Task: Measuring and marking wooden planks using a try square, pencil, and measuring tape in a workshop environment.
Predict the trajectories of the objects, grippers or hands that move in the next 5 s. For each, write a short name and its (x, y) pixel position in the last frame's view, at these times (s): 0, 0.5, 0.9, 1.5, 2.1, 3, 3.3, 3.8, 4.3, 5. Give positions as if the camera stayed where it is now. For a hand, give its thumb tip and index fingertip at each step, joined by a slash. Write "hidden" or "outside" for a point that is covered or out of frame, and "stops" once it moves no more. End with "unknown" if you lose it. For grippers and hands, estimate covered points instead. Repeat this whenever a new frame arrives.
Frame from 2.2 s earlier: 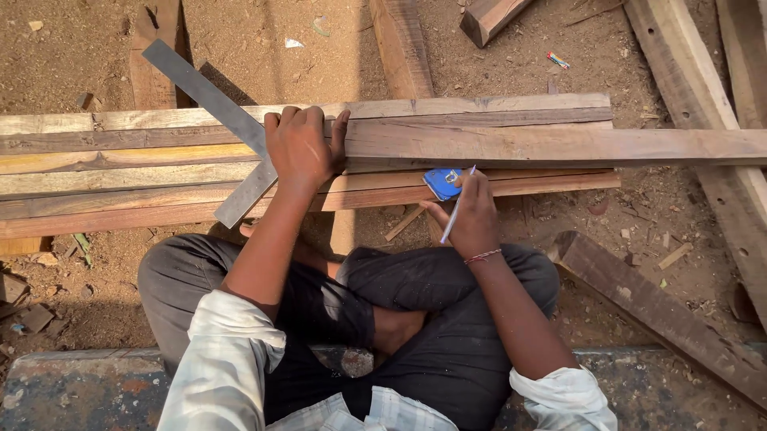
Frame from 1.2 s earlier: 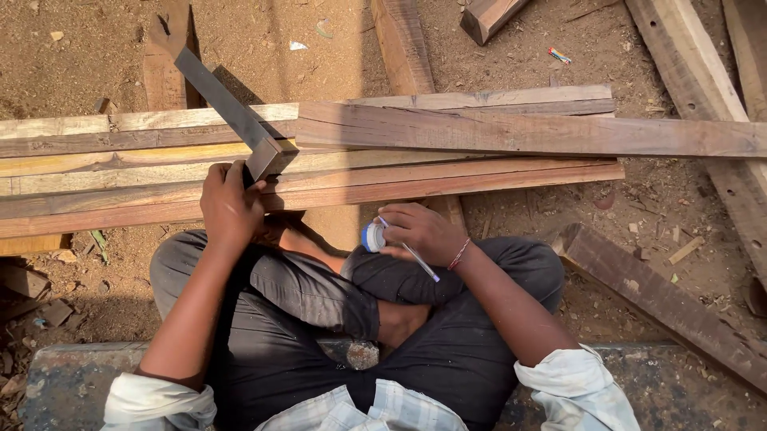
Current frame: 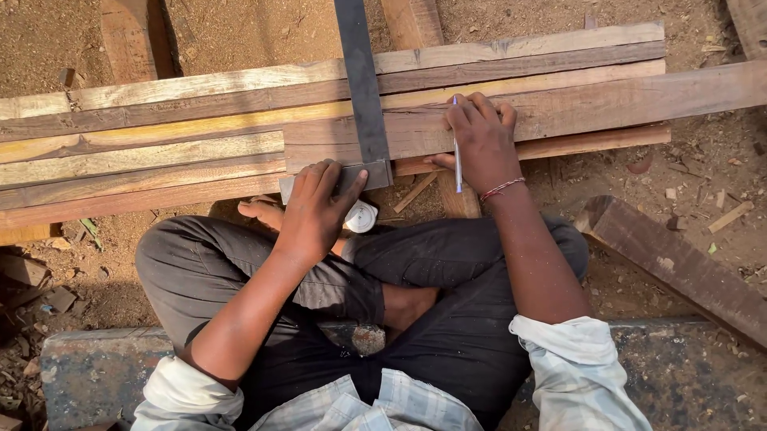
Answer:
white and purple pen: (457, 146) (455, 149) (456, 150) (457, 152) (462, 149) (425, 156) (448, 153) (440, 134) stops
reddish-brown wooden plank: (551, 113) (543, 115) (544, 115) (550, 117) (549, 117) (535, 125) (534, 121) stops
left hand: (340, 203)/(363, 172) (338, 202)/(362, 172) (341, 203)/(361, 171) (343, 206)/(361, 172) (336, 198)/(358, 175) (334, 204)/(352, 183) (337, 204)/(361, 178) (336, 196)/(358, 164) stops
right hand: (429, 164)/(451, 126) (432, 166)/(447, 123) (428, 166)/(448, 130) (428, 167)/(450, 132) (434, 129)/(449, 104) (407, 140)/(395, 140) (430, 138)/(417, 138) (424, 121)/(413, 118) stops

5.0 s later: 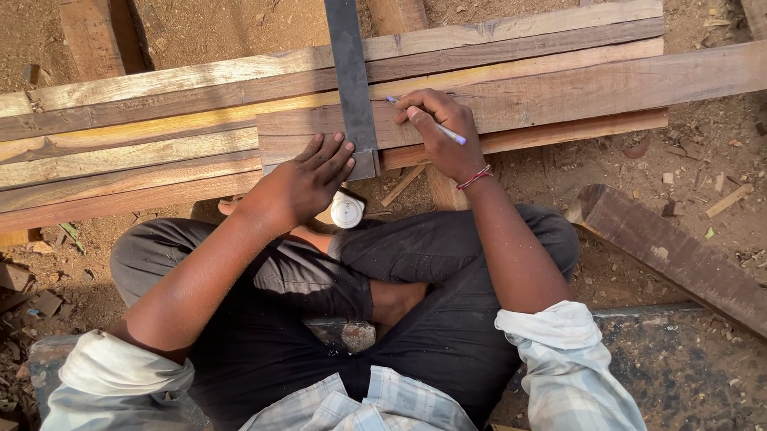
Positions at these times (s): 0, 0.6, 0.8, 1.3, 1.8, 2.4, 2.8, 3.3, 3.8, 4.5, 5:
metal try square: (354, 93) (355, 92) (354, 93) (355, 94) (355, 94) (356, 95) (354, 96) (318, 115) (146, 110) stops
white and purple pen: (430, 122) (430, 124) (430, 123) (431, 122) (431, 121) (420, 130) (424, 206) (455, 108) (450, 112) (442, 114) (470, 80)
reddish-brown wooden plank: (535, 98) (535, 98) (535, 98) (535, 98) (535, 98) (534, 107) (527, 109) (530, 105) (543, 109) (594, 116) (669, 83)
left hand: (320, 190)/(349, 155) (323, 192)/(352, 157) (318, 192)/(348, 156) (320, 191)/(349, 157) (321, 191)/(350, 156) (328, 195)/(352, 169) (330, 199)/(353, 167) (280, 209)/(286, 161) (149, 187)/(145, 150) (253, 169)/(259, 125) (322, 196)/(293, 105)
right hand: (412, 110)/(401, 107) (412, 112)/(401, 109) (413, 111)/(400, 110) (414, 109)/(401, 108) (414, 108)/(401, 105) (403, 118)/(398, 114) (403, 210)/(399, 202) (426, 106)/(432, 90) (420, 119)/(429, 95) (416, 118)/(422, 97) (437, 83)/(456, 47)

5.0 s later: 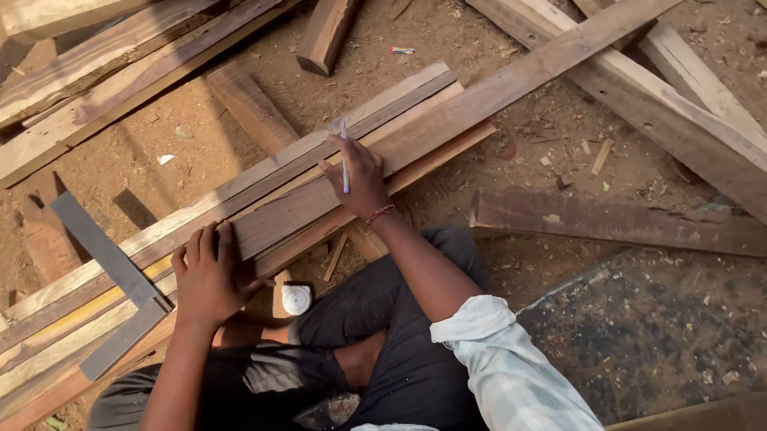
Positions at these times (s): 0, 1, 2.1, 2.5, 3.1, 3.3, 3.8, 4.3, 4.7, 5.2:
metal try square: (120, 268) (120, 268) (120, 268) (120, 268) (120, 268) (120, 268) (120, 268) (47, 292) (37, 247) (100, 236)
white and purple pen: (344, 158) (414, 154) (309, 355) outside outside (222, 376) (300, 283) (302, 218) (261, 167) (212, 154)
reddish-brown wooden plank: (461, 111) (383, 144) (405, 142) (72, 285) outside outside outside outside stops
pale cream wooden plank: (210, 206) (210, 206) (210, 206) (210, 206) (210, 206) (210, 206) (210, 206) (210, 206) (210, 206) (175, 186)
right hand: (320, 168)/(325, 143) (401, 127)/(423, 138) (241, 368)/(261, 340) outside outside (196, 403)/(222, 386) (280, 283)/(295, 297) (280, 220)/(292, 236) (236, 176)/(254, 179) (196, 175)/(217, 155)

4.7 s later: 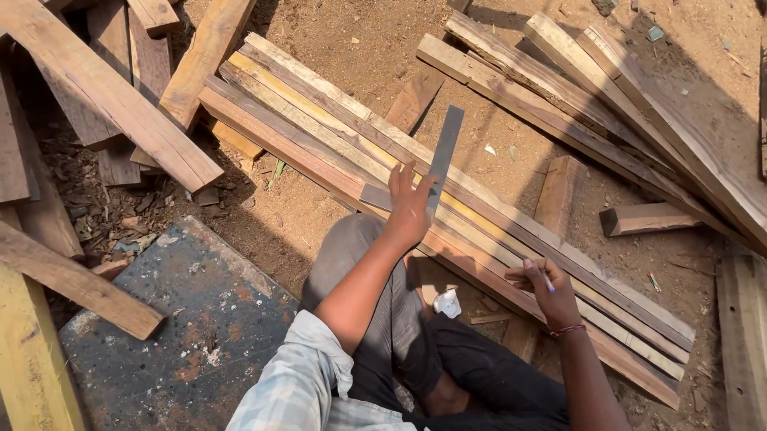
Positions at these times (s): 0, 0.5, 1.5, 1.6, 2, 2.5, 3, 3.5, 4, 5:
metal try square: (440, 168) (439, 189) (450, 146) (448, 140) (430, 126) (413, 136) (383, 150) (506, 208) (519, 224) (529, 252)
white and purple pen: (545, 278) (501, 213) (533, 228) (540, 243) (559, 258) (571, 284) (584, 311) (614, 346) (596, 333) (604, 336)
pale cream wooden plank: (461, 186) (467, 199) (486, 208) (484, 214) (423, 177) (332, 167) (338, 171) (378, 180) (402, 185) (415, 197)
left hand: (421, 212)/(433, 181) (411, 225)/(413, 222) (425, 220)/(434, 196) (428, 219)/(432, 194) (424, 214)/(422, 193) (420, 219)/(418, 193) (429, 207)/(410, 181) (463, 263)/(493, 239) (467, 273)/(505, 260) (473, 289)/(508, 284)
right hand: (527, 261)/(525, 272) (481, 210)/(496, 213) (494, 243)/(529, 217) (505, 253)/(532, 236) (522, 272)/(527, 277) (432, 227)/(439, 211) (561, 291)/(587, 290) (606, 326)/(624, 332) (593, 316)/(596, 317) (600, 310)/(602, 319)

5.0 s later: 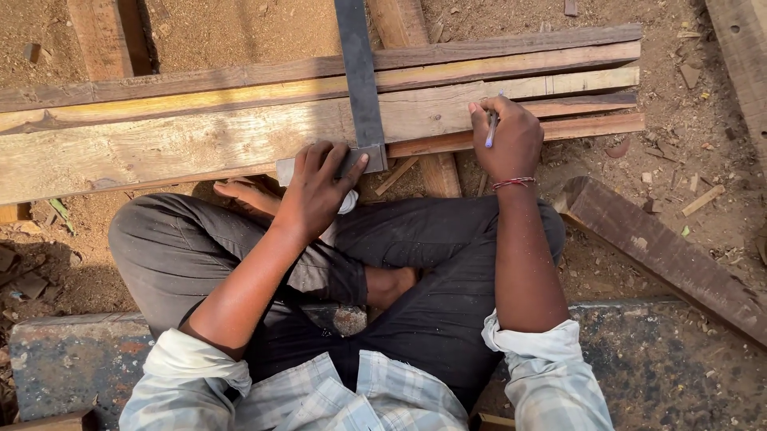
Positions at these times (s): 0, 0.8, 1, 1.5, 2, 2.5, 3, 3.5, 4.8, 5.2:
metal try square: (363, 93) (360, 93) (359, 95) (364, 101) (366, 102) (365, 102) (365, 102) (275, 84) (248, 92) (200, 87)
white and purple pen: (493, 127) (405, 132) (424, 188) (440, 131) (437, 129) (431, 127) (428, 190) (371, 120) (475, 113) (530, 111)
pale cream wooden plank: (198, 144) (185, 154) (185, 154) (185, 154) (185, 154) (185, 154) (185, 154) (168, 167) (467, 133) (477, 135)
left hand: (334, 188)/(362, 155) (335, 191)/(361, 157) (337, 191)/(361, 157) (339, 197)/(366, 163) (340, 195)/(368, 163) (339, 195)/(367, 164) (340, 196)/(366, 163) (277, 180)/(272, 144) (271, 216)/(279, 171) (266, 218)/(261, 171)
right hand: (472, 102)/(484, 107) (392, 127)/(390, 115) (405, 181)/(400, 180) (425, 116)/(420, 114) (422, 115)/(418, 113) (414, 124)/(413, 112) (415, 189)/(406, 180) (355, 169)/(362, 104) (470, 170)/(466, 105) (522, 170)/(516, 107)

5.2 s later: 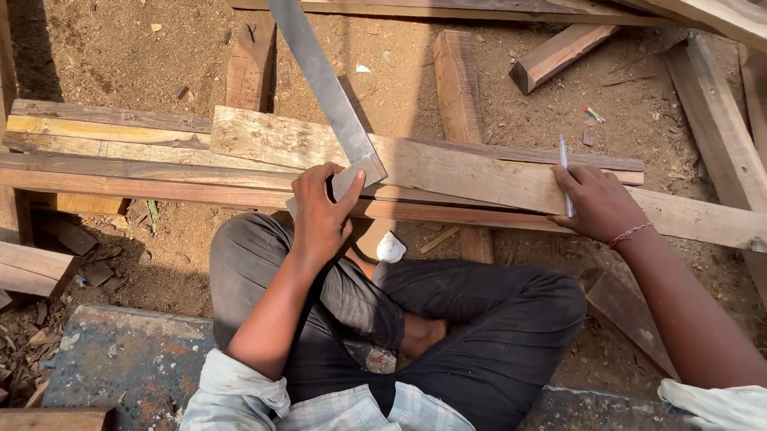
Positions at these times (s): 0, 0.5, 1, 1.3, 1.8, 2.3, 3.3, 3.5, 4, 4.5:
metal try square: (336, 105) (365, 118) (425, 149) stops
white and purple pen: (566, 176) (633, 211) (535, 173) (486, 178) (485, 179) (481, 184) (482, 177) (475, 176) stops
pale cream wooden plank: (521, 187) (600, 217) (601, 196) (575, 191) (564, 192) stops
left hand: (344, 216)/(364, 172) (350, 218)/(381, 184) (386, 223)/(416, 209) (387, 218)/(413, 204) (383, 222)/(416, 205) (386, 220)/(413, 204) (388, 222)/(413, 206) (381, 222)/(412, 206) stops
right hand: (554, 224)/(555, 171) (625, 249)/(624, 202) (513, 177)/(529, 163) (467, 183)/(480, 165) (462, 191)/(481, 167) (474, 178)/(476, 161) (484, 172)/(471, 167) (485, 170)/(464, 165) stops

